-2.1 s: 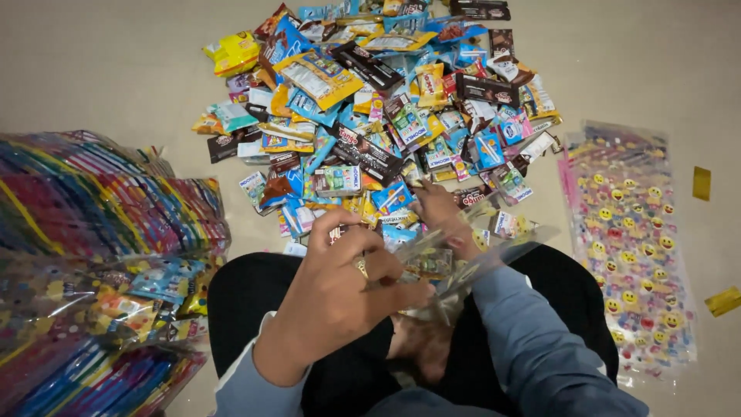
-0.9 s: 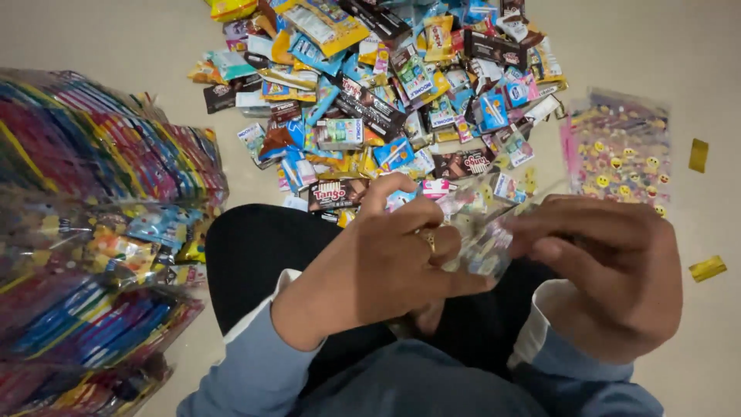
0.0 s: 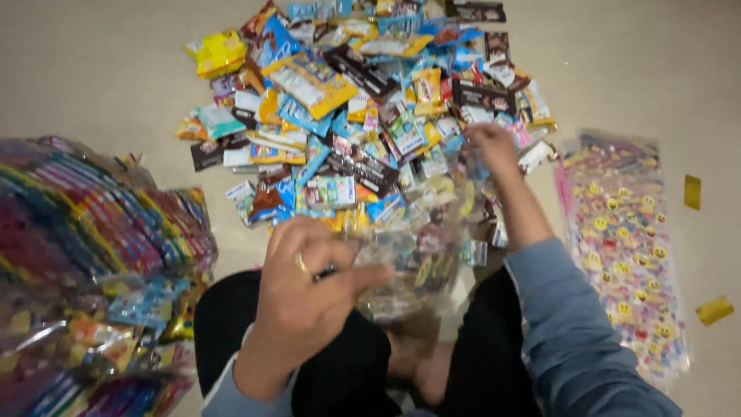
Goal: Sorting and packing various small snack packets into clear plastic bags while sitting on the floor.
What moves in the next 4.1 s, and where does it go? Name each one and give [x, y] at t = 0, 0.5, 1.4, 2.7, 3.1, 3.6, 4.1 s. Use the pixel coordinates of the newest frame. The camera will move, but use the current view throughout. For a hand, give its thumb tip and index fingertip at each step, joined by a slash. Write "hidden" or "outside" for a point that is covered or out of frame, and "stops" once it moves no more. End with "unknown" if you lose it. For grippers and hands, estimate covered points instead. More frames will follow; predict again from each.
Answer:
clear emoji-print plastic bag: [417, 249] [443, 259] [480, 326] [440, 304] [453, 290] [458, 302] [456, 303]
orange-yellow snack packet: [428, 90] [425, 95] [502, 374] [419, 309] [458, 264] [486, 290] [497, 343]
light blue snack packet: [303, 115] [303, 115] [303, 115] [303, 115] [311, 111] [331, 113] [419, 69]
left hand: [381, 280]/[384, 270] [396, 311]/[399, 309] [459, 369]/[467, 362] [318, 145]/[308, 139] [324, 129]/[321, 128] [330, 125]/[327, 128] [382, 126]/[378, 111]
right hand: [474, 133]/[469, 127] [428, 121]/[424, 114] [521, 320]/[523, 298] [516, 328]/[512, 314] [509, 327]/[512, 317] [513, 344]/[520, 333] [517, 330]/[517, 316]

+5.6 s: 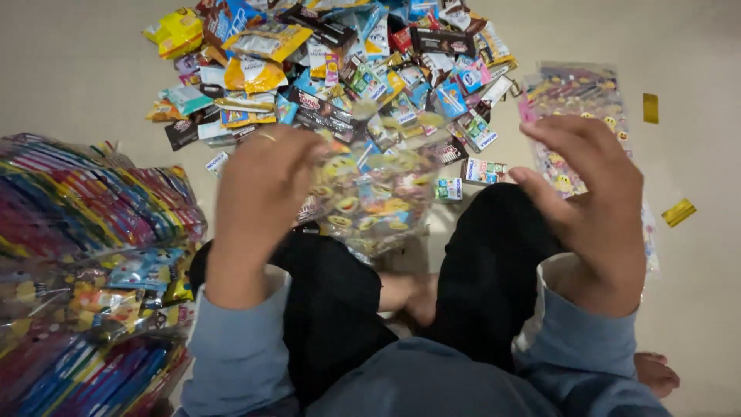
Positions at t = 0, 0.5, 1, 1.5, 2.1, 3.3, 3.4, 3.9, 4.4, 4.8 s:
clear emoji-print plastic bag: [376, 191] [383, 210] [367, 215] [426, 289] [403, 279] [399, 268] [395, 268] [408, 251] [420, 246] [416, 287]
orange-yellow snack packet: hidden [386, 219] [372, 225] hidden hidden hidden hidden hidden hidden hidden
light blue snack packet: [391, 217] [382, 228] [370, 242] hidden hidden hidden hidden hidden [361, 258] [366, 246]
yellow and blue cartoon chicken snack packet: hidden hidden hidden [384, 82] [384, 82] [384, 82] [373, 83] [406, 85] [529, 75] [469, 90]
left hand: [317, 160]/[321, 147] [324, 230]/[328, 219] [320, 259]/[323, 255] [395, 378]/[394, 364] [357, 357]/[366, 348] [319, 319]/[345, 304] [320, 316]/[346, 302] [342, 309]/[349, 300] [357, 308]/[361, 303] [363, 387]/[376, 362]
right hand: [511, 180]/[528, 132] [535, 153]/[546, 113] [499, 150]/[501, 122] [474, 164]/[476, 146] [383, 183]/[376, 170] [390, 110]/[385, 97] [381, 115]/[377, 95] [421, 84]/[422, 76] [609, 58]/[626, 30] [511, 88]/[509, 72]

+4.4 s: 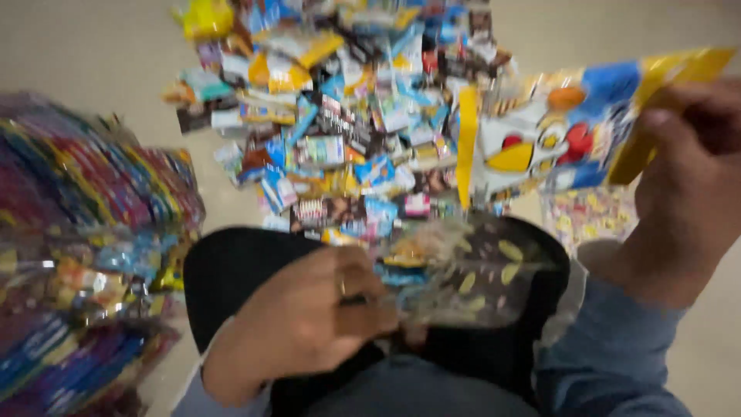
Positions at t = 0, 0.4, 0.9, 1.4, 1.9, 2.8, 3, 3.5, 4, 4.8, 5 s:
clear emoji-print plastic bag: [457, 272] [441, 308] [434, 280] [411, 187] [394, 168] [393, 295] [388, 308] [387, 266] [407, 231] outside outside
light blue snack packet: [403, 276] [400, 267] [398, 259] [396, 254] [385, 229] hidden hidden hidden hidden hidden hidden
yellow and blue cartoon chicken snack packet: [573, 125] [508, 127] [450, 161] [446, 168] stops
white and yellow Malkist packet: [408, 56] [408, 56] [408, 56] [408, 56] [413, 55] [395, 328] hidden hidden hidden hidden hidden
left hand: [385, 323]/[393, 320] [382, 403]/[397, 379] [380, 366]/[385, 346] [325, 286]/[337, 286] [342, 261]/[347, 265] [362, 320]/[361, 324] [355, 305]/[363, 299] [371, 234]/[339, 196] [395, 256]/[392, 241] [46, 103]/[52, 96] [65, 128]/[86, 123]
right hand: [650, 123]/[672, 101] [546, 133]/[548, 117] [487, 154]/[491, 136] [420, 91]/[417, 84] [431, 79]/[432, 73] [460, 287]/[418, 263] [503, 240]/[497, 197] [423, 266]/[442, 208] [463, 223]/[456, 224] [502, 200]/[489, 200] [502, 200]/[489, 200]

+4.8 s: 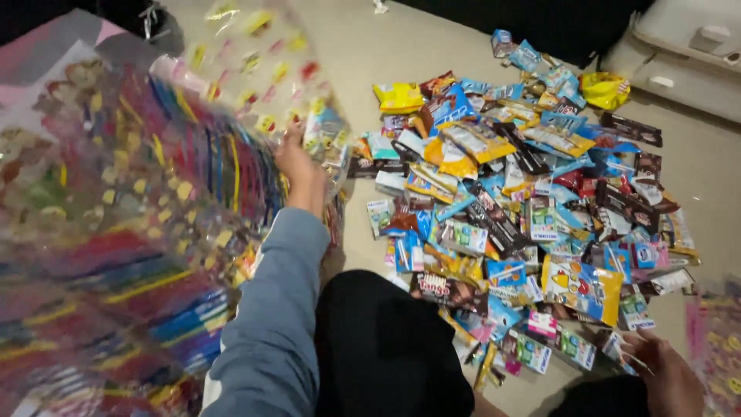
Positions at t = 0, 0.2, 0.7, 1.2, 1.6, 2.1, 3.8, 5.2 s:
clear emoji-print plastic bag: [272, 81] [271, 120] [358, 176] stops
stack of emoji-print plastic bags: [720, 353] [720, 353] [720, 353] outside outside outside outside outside
left hand: [292, 130]/[297, 126] [282, 146]/[294, 145] [378, 234]/[345, 220] [363, 235]/[352, 226] [342, 247]/[346, 227] [351, 251]/[354, 234] [467, 311]/[446, 306] unknown
right hand: [662, 344]/[640, 336] [661, 344]/[638, 336] [670, 353]/[669, 346] outside outside outside unknown

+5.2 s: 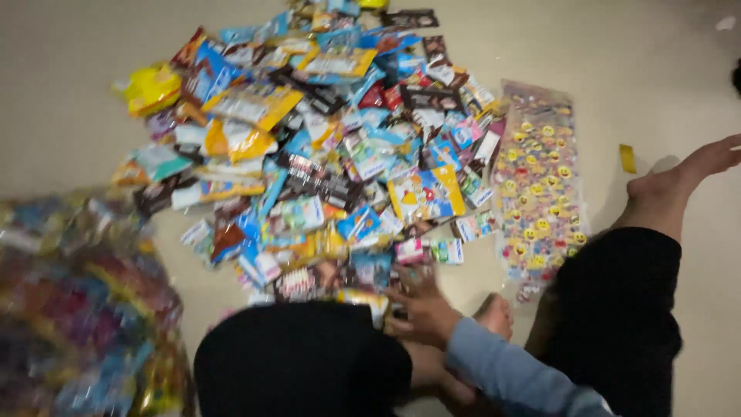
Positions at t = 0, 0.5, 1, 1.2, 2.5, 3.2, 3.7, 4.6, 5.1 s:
stack of emoji-print plastic bags: [538, 185] [538, 185] [528, 199] [525, 199] [539, 181] [559, 185] [562, 195] stops
clear emoji-print plastic bag: hidden hidden hidden hidden [529, 186] [425, 249] [437, 225] [428, 192] [470, 190]
small Indomilk carton: [443, 250] [443, 250] [443, 250] [443, 250] [443, 250] [443, 250] [443, 250] [465, 288] [512, 254]
right hand: [423, 285]/[409, 273] [489, 244]/[519, 232] [530, 237]/[558, 235] [562, 253]/[590, 261] [505, 230]/[507, 221] [517, 317]/[500, 307] [531, 231]/[518, 224] [460, 301]/[457, 276] [537, 243]/[468, 222]

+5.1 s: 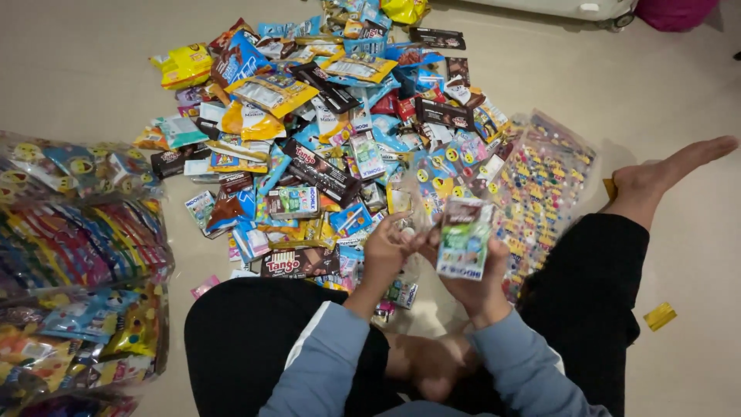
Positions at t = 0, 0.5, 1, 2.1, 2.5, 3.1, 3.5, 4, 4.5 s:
yellow and blue cartoon chicken snack packet: [424, 208] [424, 208] [424, 208] [424, 208] [424, 208] [424, 208] [424, 208] [424, 208] [437, 189]
clear emoji-print plastic bag: [452, 185] [453, 195] [456, 202] [447, 219] [490, 197] [489, 264] [518, 302] [489, 272] [495, 271]
small Indomilk carton: [465, 239] [487, 232] [426, 252] [442, 277] hidden hidden hidden [581, 295] [524, 179]
left hand: [421, 237]/[406, 214] [431, 241]/[416, 219] [413, 231]/[414, 216] [427, 165]/[432, 153] [476, 107]/[481, 91] [454, 199]/[493, 152] [511, 317]/[519, 268] [455, 350]/[461, 329] [466, 334]/[459, 322]
right hand: [497, 239]/[441, 212] [520, 244]/[484, 203] [410, 281]/[435, 244] [491, 186]/[476, 172] [581, 157]/[565, 144] [584, 244]/[565, 221] [587, 234]/[612, 178] [459, 176]/[456, 160] [436, 201]/[437, 180]

